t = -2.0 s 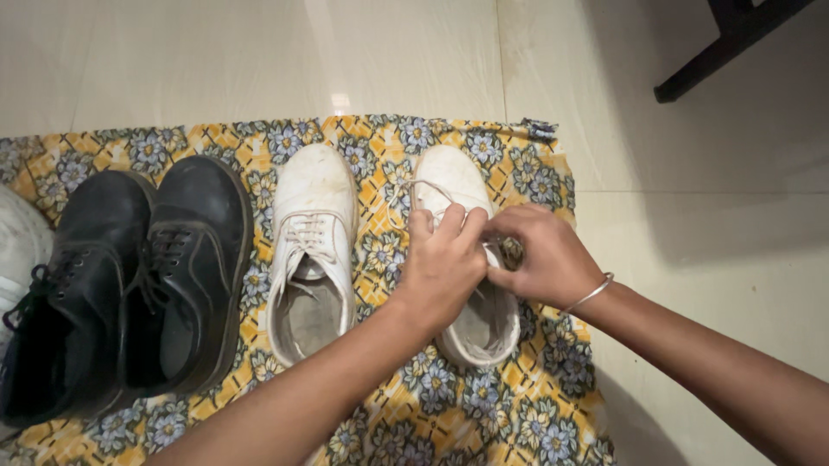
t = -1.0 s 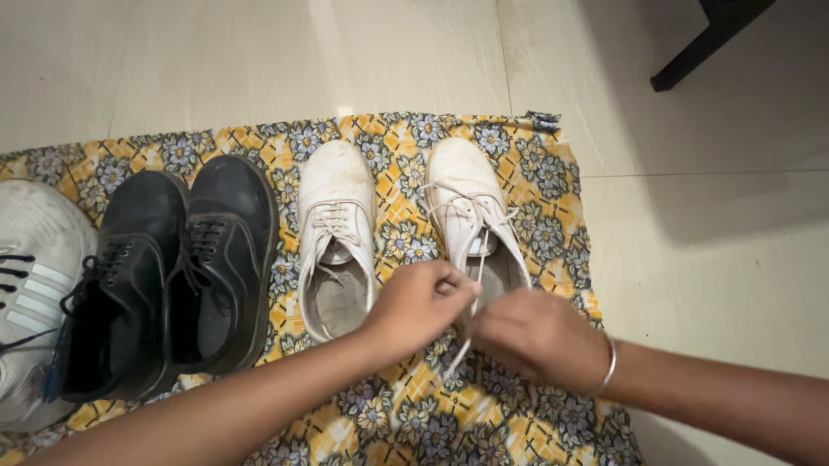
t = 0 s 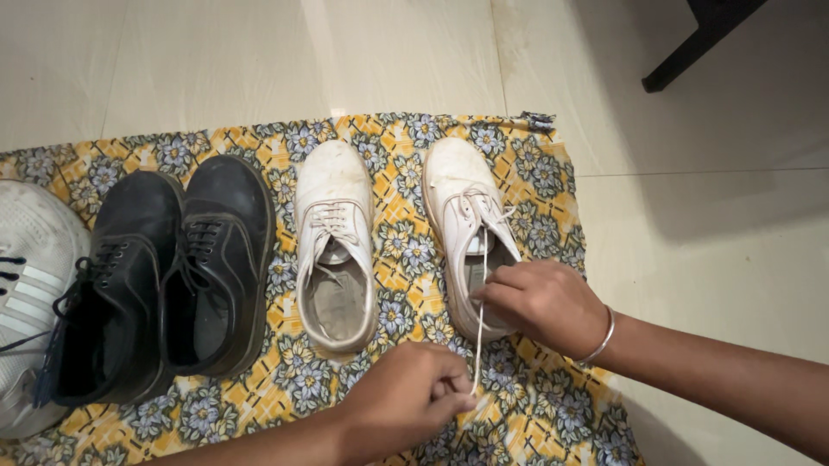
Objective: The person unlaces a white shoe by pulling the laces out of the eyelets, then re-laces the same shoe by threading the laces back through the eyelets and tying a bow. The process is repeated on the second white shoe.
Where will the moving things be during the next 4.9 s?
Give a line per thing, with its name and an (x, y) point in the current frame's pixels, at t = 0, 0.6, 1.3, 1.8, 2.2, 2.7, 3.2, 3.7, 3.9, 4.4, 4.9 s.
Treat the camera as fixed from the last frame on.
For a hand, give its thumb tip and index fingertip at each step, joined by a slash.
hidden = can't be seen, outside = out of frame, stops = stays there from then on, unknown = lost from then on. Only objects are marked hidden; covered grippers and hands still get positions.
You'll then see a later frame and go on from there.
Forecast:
white shoelace: (483, 285) (489, 271) (491, 288) (502, 330) (480, 310) (486, 347) (463, 324) (466, 300) (463, 299) (452, 302) (440, 290)
left hand: (468, 401)/(457, 405) (449, 393)/(442, 393) (472, 369)/(481, 376) (402, 312)/(409, 316) (439, 311)/(451, 299) (399, 296)/(404, 284) (445, 298)/(431, 280) (472, 244)/(460, 200) (483, 240)/(465, 197) (473, 241)/(464, 205) (465, 239)/(464, 204)
right hand: (493, 312)/(481, 294) (496, 309)/(496, 296) (495, 338)/(499, 325) (524, 339)/(530, 335) (486, 328)/(477, 292) (509, 382)/(520, 390) (465, 297)/(446, 288) (495, 244)/(489, 248) (484, 243)/(476, 252) (475, 238)/(463, 242) (476, 226)/(478, 217)

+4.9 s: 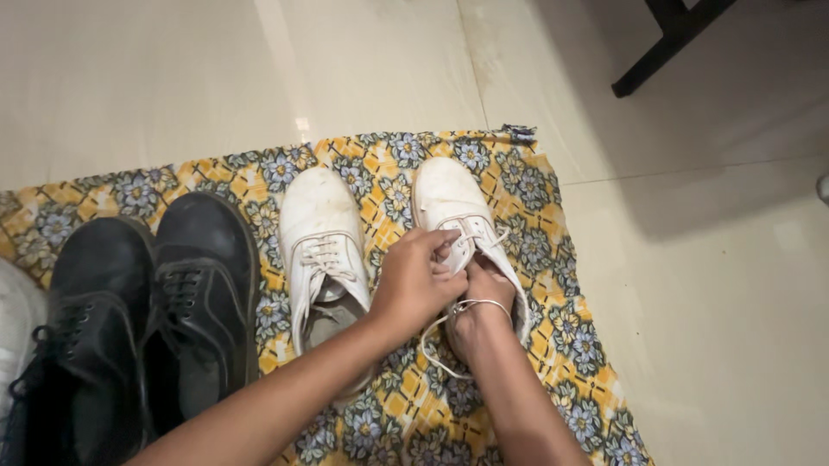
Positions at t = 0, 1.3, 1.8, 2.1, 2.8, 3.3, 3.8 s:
white shoelace: (434, 326) (436, 319) (449, 312) (452, 307) (449, 290) (452, 234) (449, 211)
left hand: (459, 276)/(454, 238) (461, 236)/(452, 235) (452, 228)/(444, 226) (447, 221)/(444, 225) (427, 191)/(416, 188) (426, 226)/(423, 204) (445, 219)/(440, 219)
right hand: (465, 253)/(466, 242) (468, 246)/(460, 241) (469, 255)/(453, 256) (472, 272)/(457, 266) (501, 243)/(487, 203) (456, 156)/(453, 162) (476, 123)/(466, 133)

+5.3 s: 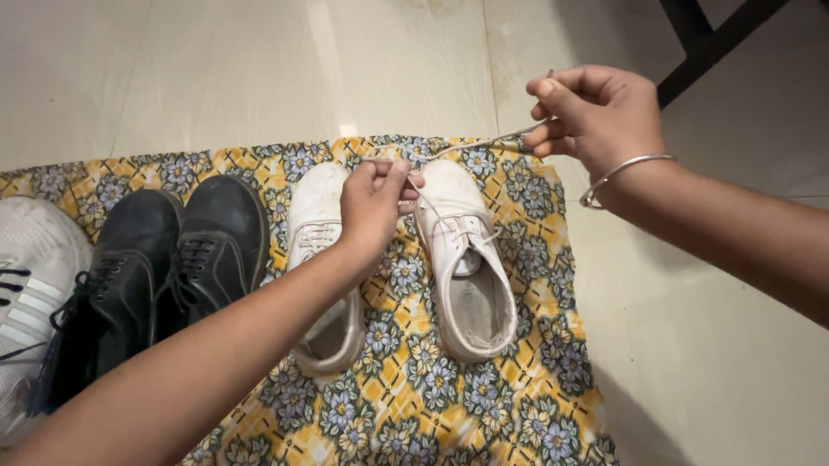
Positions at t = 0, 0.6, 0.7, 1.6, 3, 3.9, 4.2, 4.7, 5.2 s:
white shoelace: (434, 162) (442, 182) (443, 182) (451, 196) (454, 201) (454, 203) (455, 204) (452, 207) (464, 220)
left hand: (405, 168)/(409, 175) (449, 235)/(438, 234) (449, 232)/(437, 232) (487, 294)/(485, 278) (488, 272)/(486, 260) (487, 270)/(485, 260) (481, 267)/(478, 260) (475, 266)/(472, 254) (491, 286)/(498, 297)
right hand: (542, 82)/(535, 92) (537, 125)/(532, 123) (529, 148)/(524, 142) (495, 225)/(492, 219) (493, 226)/(489, 223) (490, 238)/(485, 235) (490, 236)/(483, 233) (486, 237)/(479, 232) (499, 260)/(489, 253)

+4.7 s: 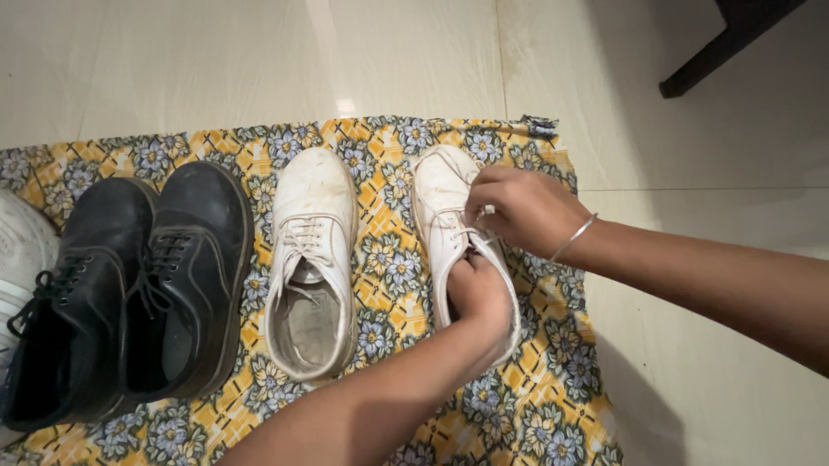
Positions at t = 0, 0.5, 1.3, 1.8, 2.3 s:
white shoelace: (448, 192) (460, 205) (471, 285) (472, 266) (468, 252)
left hand: (473, 253)/(470, 241) (488, 275)/(496, 286) (474, 280)/(476, 289) (467, 348)/(462, 349) (428, 208)/(431, 224)
right hand: (484, 223)/(475, 218) (496, 248)/(485, 241) (481, 377)/(470, 370) (499, 320)/(472, 294) (491, 313)/(490, 300)

